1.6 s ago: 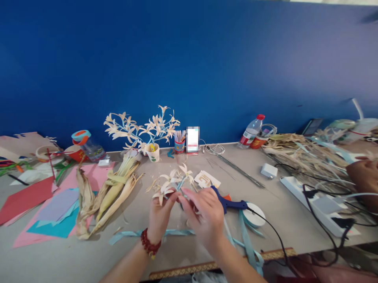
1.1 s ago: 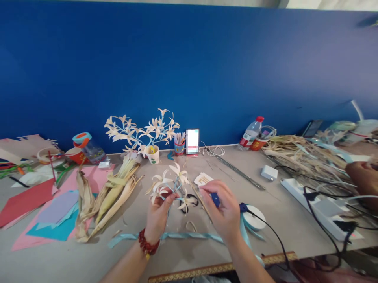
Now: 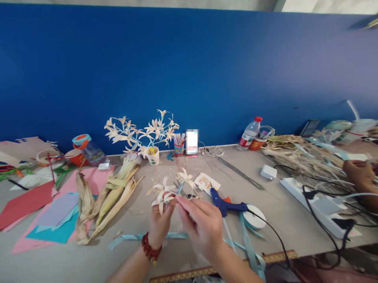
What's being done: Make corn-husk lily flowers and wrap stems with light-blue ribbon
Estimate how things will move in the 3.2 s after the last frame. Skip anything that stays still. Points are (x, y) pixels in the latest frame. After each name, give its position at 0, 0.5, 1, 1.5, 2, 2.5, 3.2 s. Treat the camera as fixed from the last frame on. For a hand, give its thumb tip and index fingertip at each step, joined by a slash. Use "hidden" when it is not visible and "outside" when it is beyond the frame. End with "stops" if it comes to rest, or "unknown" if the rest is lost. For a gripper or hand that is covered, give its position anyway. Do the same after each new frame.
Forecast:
corn-husk lily sprig with blue-wrapped stem: (175, 191) (172, 187) (168, 182) (174, 176) (170, 176) (170, 179) (161, 181)
left hand: (176, 198)/(175, 197) (172, 193)/(167, 191) (168, 186)/(165, 187) (171, 189)/(170, 190) (172, 189)/(171, 187) (171, 190)/(169, 188) (166, 193)/(165, 192)
right hand: (183, 207)/(178, 200) (206, 190)/(203, 181) (169, 211)/(171, 211) (173, 201)/(176, 206) (175, 197)/(176, 201) (174, 197)/(175, 202) (171, 200)/(172, 208)

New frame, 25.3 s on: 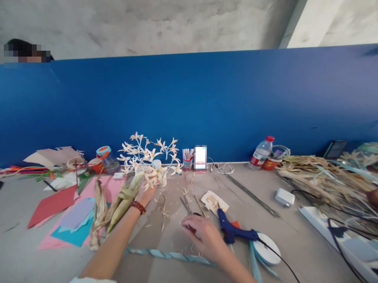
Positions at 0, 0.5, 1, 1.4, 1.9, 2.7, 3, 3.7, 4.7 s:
right hand: (187, 228)/(182, 232) (184, 232)/(178, 234) (183, 236)/(178, 237) (184, 237)/(179, 238) (184, 238)/(180, 239) (184, 240)/(182, 241) (176, 243)/(178, 245) (220, 220)/(213, 220) (178, 270)/(177, 230)

